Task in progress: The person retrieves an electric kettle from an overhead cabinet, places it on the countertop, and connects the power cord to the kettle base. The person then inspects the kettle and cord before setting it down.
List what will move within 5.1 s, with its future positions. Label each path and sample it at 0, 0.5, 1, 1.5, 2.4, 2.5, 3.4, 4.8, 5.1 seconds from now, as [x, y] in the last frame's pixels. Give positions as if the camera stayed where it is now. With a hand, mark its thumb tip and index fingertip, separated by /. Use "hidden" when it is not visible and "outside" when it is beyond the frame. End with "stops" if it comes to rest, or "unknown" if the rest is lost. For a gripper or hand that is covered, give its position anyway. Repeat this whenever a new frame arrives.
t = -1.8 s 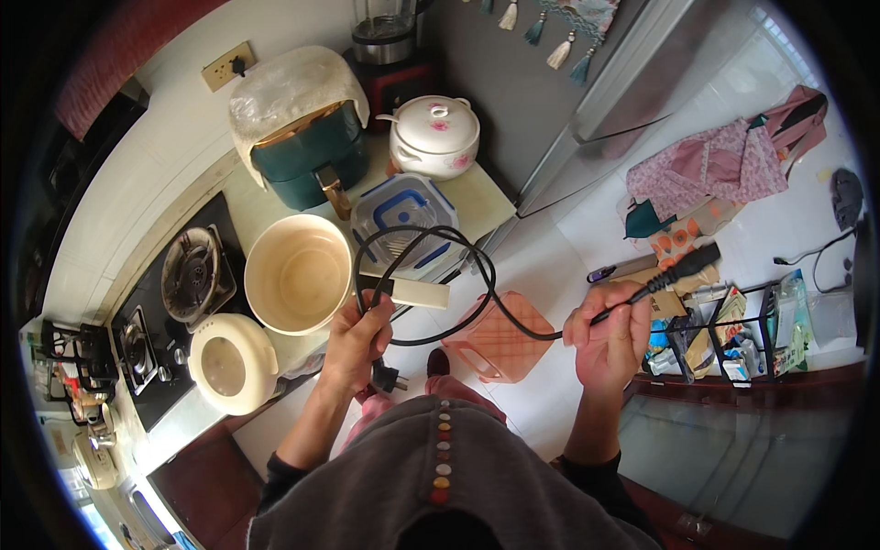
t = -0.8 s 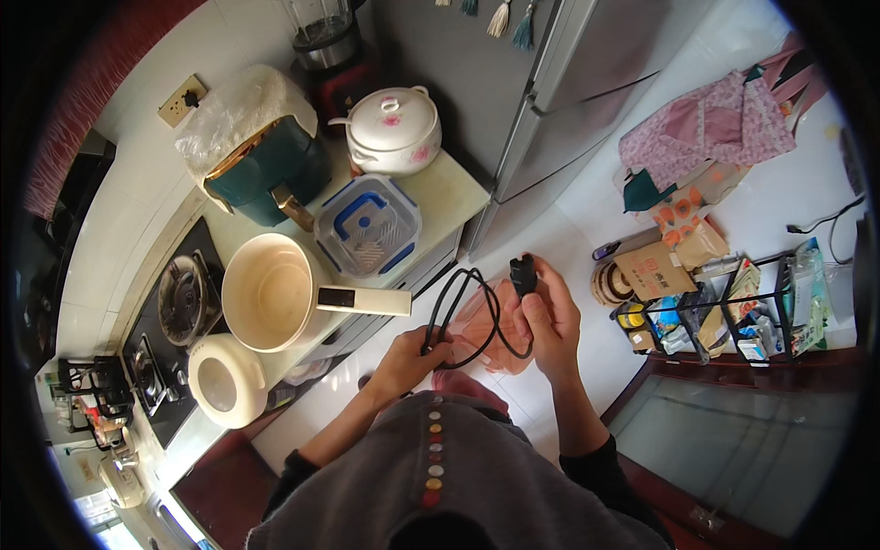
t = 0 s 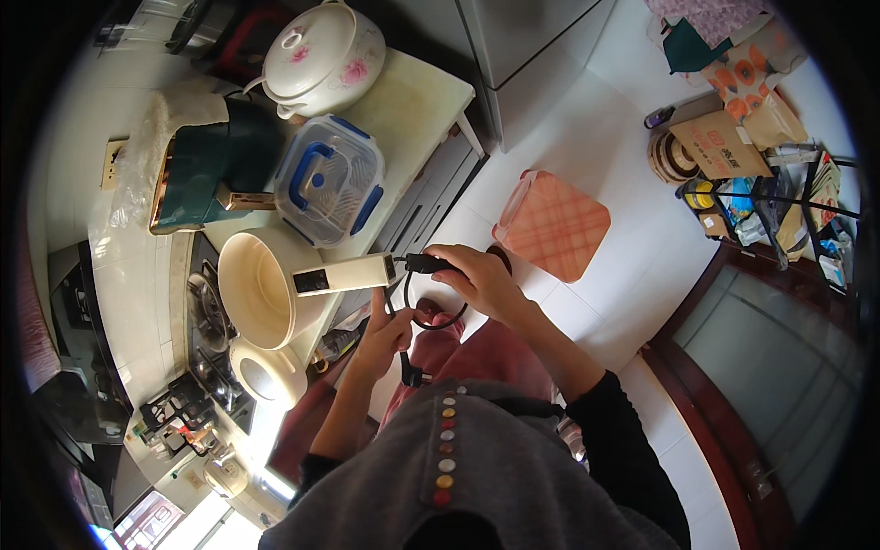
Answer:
black power cord: [411, 282] [397, 281] [416, 264] [413, 280] [407, 262] [406, 262] [403, 259] [412, 268] [414, 266]
left hand: [407, 312]/[384, 272] [349, 294]/[376, 281] [385, 316]/[376, 292] [368, 316]/[359, 298] [346, 260]/[389, 253] [345, 256]/[389, 251] [353, 252]/[386, 252] [355, 257]/[389, 255] [352, 258]/[383, 250]
right hand: [437, 277]/[431, 251] [425, 280]/[420, 253] [463, 248]/[471, 225] [446, 256]/[442, 251] [421, 262]/[433, 273] [419, 260]/[433, 274] [411, 258]/[421, 261] [433, 258]/[432, 268] [425, 277]/[429, 267]

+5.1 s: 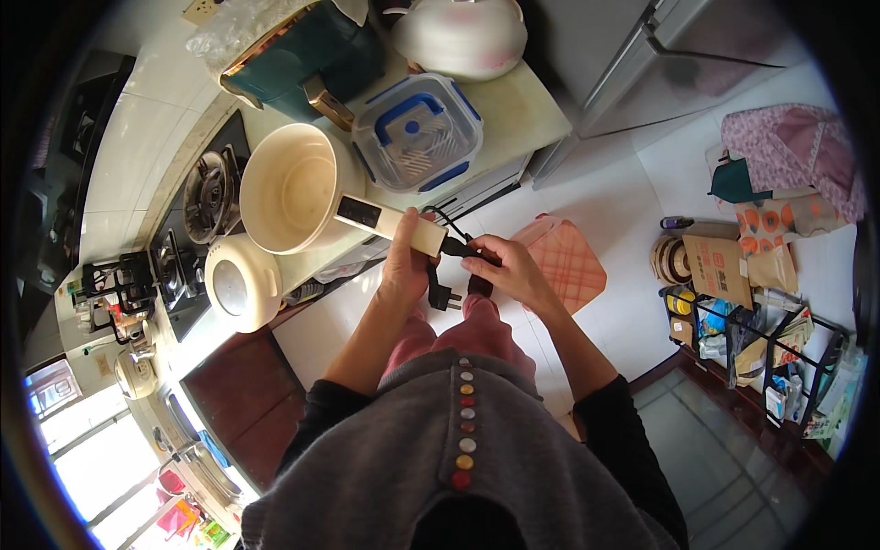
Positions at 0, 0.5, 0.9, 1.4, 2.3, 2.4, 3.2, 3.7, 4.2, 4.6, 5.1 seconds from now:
black power cord: [457, 246] [457, 246] [454, 246] [450, 245] [453, 246] [453, 247] [483, 258] [491, 259] [492, 259] [493, 257] [500, 254]
left hand: [406, 212]/[430, 219] [392, 210]/[408, 214] [398, 210]/[421, 219] [397, 211]/[418, 220] [392, 240]/[426, 225] [397, 239]/[429, 228] [407, 225]/[438, 231] [412, 233]/[439, 244] [426, 260]/[438, 207] [427, 251]/[432, 225] [429, 248]/[432, 223]
right hand: [465, 259]/[467, 253] [458, 262]/[465, 243] [454, 260]/[463, 246] [452, 262]/[462, 250] [456, 267]/[464, 239] [456, 268]/[464, 238] [425, 281]/[430, 263] [455, 255]/[445, 241] [460, 247]/[449, 247] [460, 246]/[450, 256] [459, 245]/[452, 246]

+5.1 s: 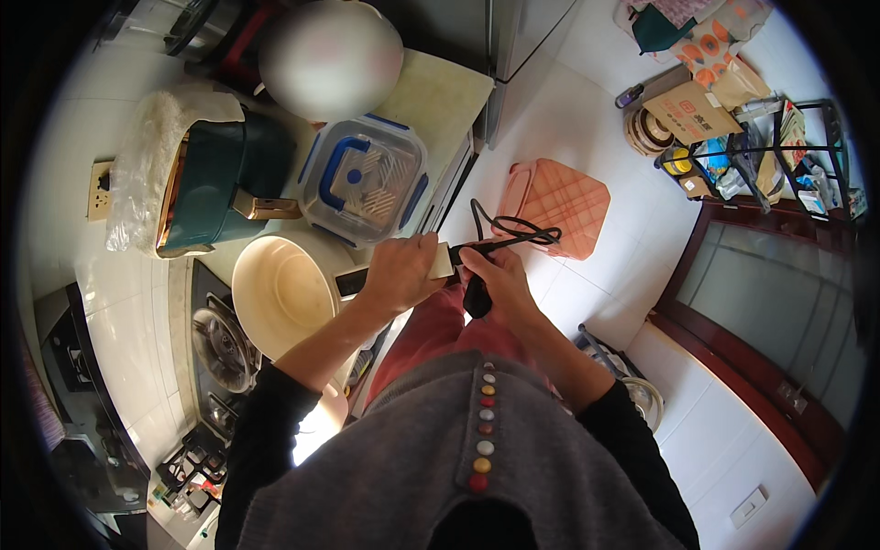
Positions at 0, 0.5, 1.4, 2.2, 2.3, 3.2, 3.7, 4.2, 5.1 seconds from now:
black power cord: [506, 236] [507, 233] [514, 233] [516, 222] [515, 221] [515, 229] [506, 232] [502, 232] [495, 218]
right hand: [466, 252]/[460, 257] [464, 249]/[458, 254] [458, 251]/[459, 245] [457, 252]/[460, 247] [457, 252]/[461, 247] [456, 248]/[454, 243] [473, 265]/[463, 252] [480, 275]/[475, 250] [462, 239]/[472, 265]

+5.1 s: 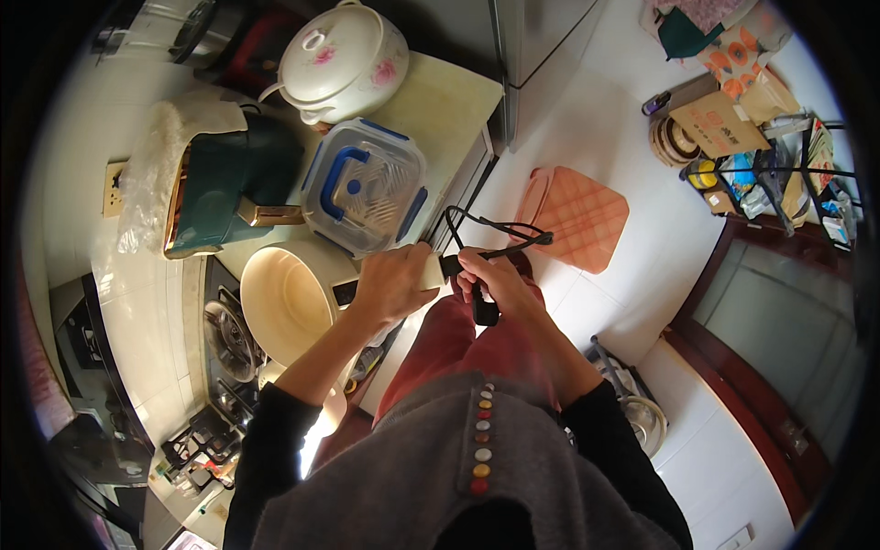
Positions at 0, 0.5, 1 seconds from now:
cream electric pot with long handle: [296, 298] [318, 284] [333, 266]
right hand: [460, 255]/[469, 280] [445, 265]/[444, 285] [446, 278]/[445, 289]

